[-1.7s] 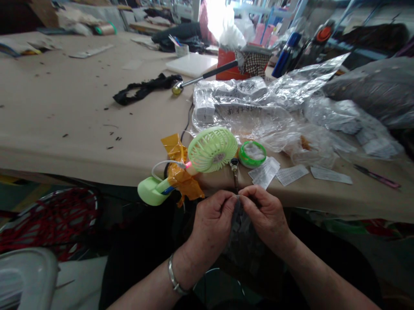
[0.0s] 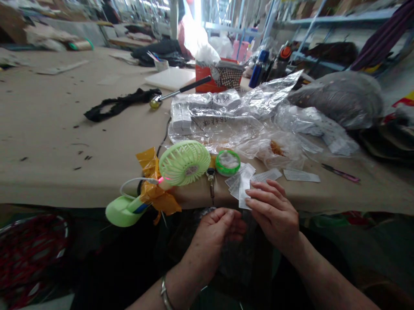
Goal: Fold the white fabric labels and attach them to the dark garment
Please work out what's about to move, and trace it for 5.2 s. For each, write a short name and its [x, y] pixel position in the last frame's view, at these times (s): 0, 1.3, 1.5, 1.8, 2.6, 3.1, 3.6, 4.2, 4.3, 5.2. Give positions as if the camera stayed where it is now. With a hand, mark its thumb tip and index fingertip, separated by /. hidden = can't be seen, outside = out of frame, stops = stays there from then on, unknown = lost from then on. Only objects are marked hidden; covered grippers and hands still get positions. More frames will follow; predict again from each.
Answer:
white fabric label: [245, 191] [256, 232] [257, 234] [259, 235] [259, 237] [254, 238] [254, 244] [259, 259] [258, 258] [234, 249]
white fabric label: hidden hidden hidden [310, 174] [311, 194] [260, 239] [255, 244] [263, 259] [261, 259] [233, 250]
left hand: [238, 211]/[242, 218] [260, 214]/[265, 217] [267, 215]/[270, 219] [264, 216]/[266, 218] [263, 217]/[265, 222] [266, 220]/[264, 223] [259, 221]/[267, 227] [271, 237]/[274, 257] [271, 236]/[272, 254] [243, 227]/[248, 239]
right hand: [252, 206]/[246, 206] [262, 247]/[258, 249] [263, 248]/[259, 251] [279, 229]/[275, 216] [311, 202]/[305, 195] [260, 247]/[253, 248] [270, 239]/[268, 215] [269, 245]/[257, 235] [266, 241]/[252, 230] [241, 223]/[242, 227]

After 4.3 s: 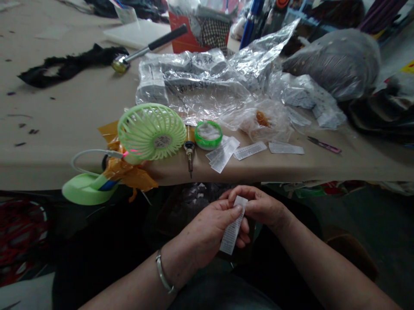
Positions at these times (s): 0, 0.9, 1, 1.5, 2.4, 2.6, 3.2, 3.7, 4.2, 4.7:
white fabric label: [234, 226] [213, 220] [208, 219] [193, 194] [192, 190] [192, 188] hidden hidden hidden hidden
white fabric label: [234, 226] [206, 220] [201, 220] hidden hidden hidden hidden hidden hidden hidden
white fabric label: hidden hidden hidden hidden hidden hidden [221, 153] [224, 162] [225, 196] [232, 196]
white fabric label: hidden hidden hidden hidden hidden hidden hidden hidden [247, 149] [253, 157]
left hand: [248, 206]/[249, 221] [222, 199]/[227, 210] [217, 200]/[222, 212] [191, 192]/[198, 192] [188, 183]/[194, 189] [187, 182]/[194, 188] [207, 203]/[212, 192] [220, 186]/[226, 192] [232, 181]/[236, 186] [235, 184]/[240, 185]
right hand: [244, 210]/[231, 202] [219, 196]/[221, 199] [215, 195]/[217, 200] [198, 188]/[197, 193] [195, 180]/[195, 184] [196, 178]/[195, 181] [224, 179]/[218, 166] [231, 177]/[225, 176] [240, 173]/[242, 154] [257, 173]/[251, 171]

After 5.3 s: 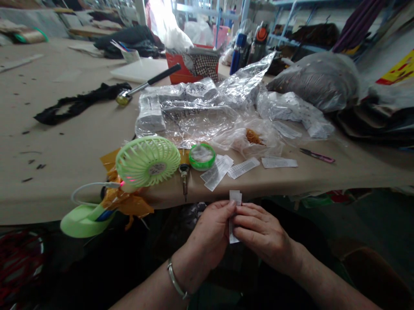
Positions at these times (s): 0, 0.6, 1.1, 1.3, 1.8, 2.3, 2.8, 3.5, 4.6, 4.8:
white fabric label: [233, 217] [239, 221] [239, 220] [234, 223] [229, 225] [235, 235] [232, 244] [234, 248] [217, 245] [206, 227]
white fabric label: [279, 162] [279, 160] [277, 184] [237, 219] [230, 223] [234, 236] [231, 245] [233, 248] [214, 246] hidden
left hand: [245, 203]/[245, 206] [242, 204]/[244, 210] [242, 205]/[246, 210] [243, 205]/[247, 208] [242, 208]/[244, 212] [243, 215]/[252, 228] [242, 228]/[248, 239] [245, 232]/[250, 247] [229, 227]/[233, 239] [216, 227]/[222, 239]
right hand: [242, 233]/[235, 234] [267, 182]/[272, 164] [279, 197]/[273, 193] [245, 232]/[239, 233] [240, 237]/[232, 237] [241, 212]/[243, 216] [242, 232]/[232, 210] [241, 234]/[228, 213] [225, 217]/[229, 223] [213, 217]/[218, 224]

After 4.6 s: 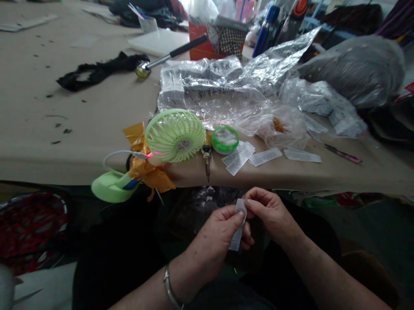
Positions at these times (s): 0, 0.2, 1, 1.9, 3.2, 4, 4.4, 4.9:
white fabric label: [238, 226] [229, 208] [209, 196] [209, 204] hidden hidden hidden hidden
white fabric label: hidden hidden hidden [235, 158] [243, 202] [256, 204] [252, 208] [257, 210]
white fabric label: hidden hidden hidden [259, 155] [261, 158] [264, 202] [256, 206] [261, 208]
white fabric label: hidden hidden hidden hidden hidden [312, 151] [304, 155] [299, 179]
left hand: [249, 211]/[251, 223] [236, 210]/[241, 222] [206, 189]/[212, 193] [207, 194]/[213, 201] [249, 187]/[253, 192] [262, 190]/[264, 192] [259, 192]/[259, 195] [264, 194]/[267, 199]
right hand: [244, 201]/[246, 208] [234, 200]/[236, 207] [215, 186]/[215, 193] [221, 196]/[217, 190] [263, 174]/[259, 165] [262, 217]/[258, 214] [289, 176]/[293, 160] [297, 192]/[293, 189]

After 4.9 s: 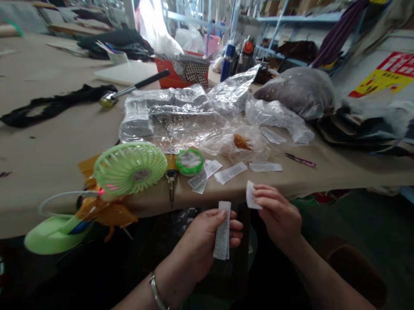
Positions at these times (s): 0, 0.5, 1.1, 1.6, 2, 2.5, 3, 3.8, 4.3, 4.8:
white fabric label: [224, 231] [210, 232] [215, 246] [216, 253] [207, 248] [192, 248] [173, 227] [171, 225] [169, 229] hidden
white fabric label: [252, 195] [208, 232] [211, 247] [213, 253] [203, 249] [185, 250] hidden hidden hidden hidden
left hand: [231, 213]/[235, 216] [220, 212]/[222, 216] [228, 225]/[233, 239] [231, 234]/[232, 254] [220, 227]/[224, 237] [204, 225]/[211, 234] [179, 226]/[186, 227] [168, 216]/[175, 221] [170, 219]/[176, 225] [180, 235]/[185, 224]
right hand: [258, 206]/[253, 204] [220, 242]/[214, 245] [230, 243]/[217, 213] [228, 244]/[216, 228] [218, 234]/[212, 216] [202, 221]/[205, 222] [180, 220]/[180, 225] [177, 212]/[178, 217] [177, 219]/[176, 220] [187, 177]/[185, 162]

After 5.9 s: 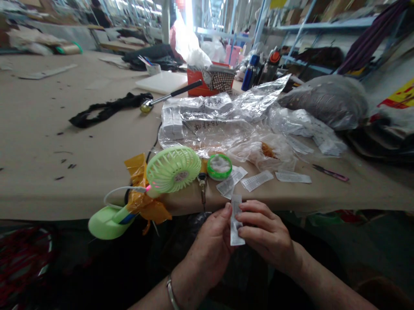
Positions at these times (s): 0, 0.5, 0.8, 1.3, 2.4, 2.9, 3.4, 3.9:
white fabric label: [236, 220] [238, 233] [243, 231] [246, 234] [247, 243] [244, 240] [243, 241] [246, 256]
white fabric label: [257, 180] [256, 184] [263, 196] [252, 235] [249, 242] hidden hidden hidden
white fabric label: hidden hidden hidden [299, 178] [300, 190] [248, 239] [246, 241] [248, 257]
left hand: [237, 205]/[244, 209] [244, 213]/[247, 217] [246, 214]/[253, 215] [256, 217]/[258, 220] [252, 221]/[255, 224] [254, 220]/[253, 221] [252, 220]/[254, 224] [257, 234]/[262, 247]
right hand: [245, 237]/[240, 237] [260, 198]/[255, 189] [267, 211]/[263, 211] [258, 249]/[251, 251] [301, 200]/[296, 197] [252, 247]/[246, 250] [253, 251]/[247, 248] [250, 229]/[254, 233]

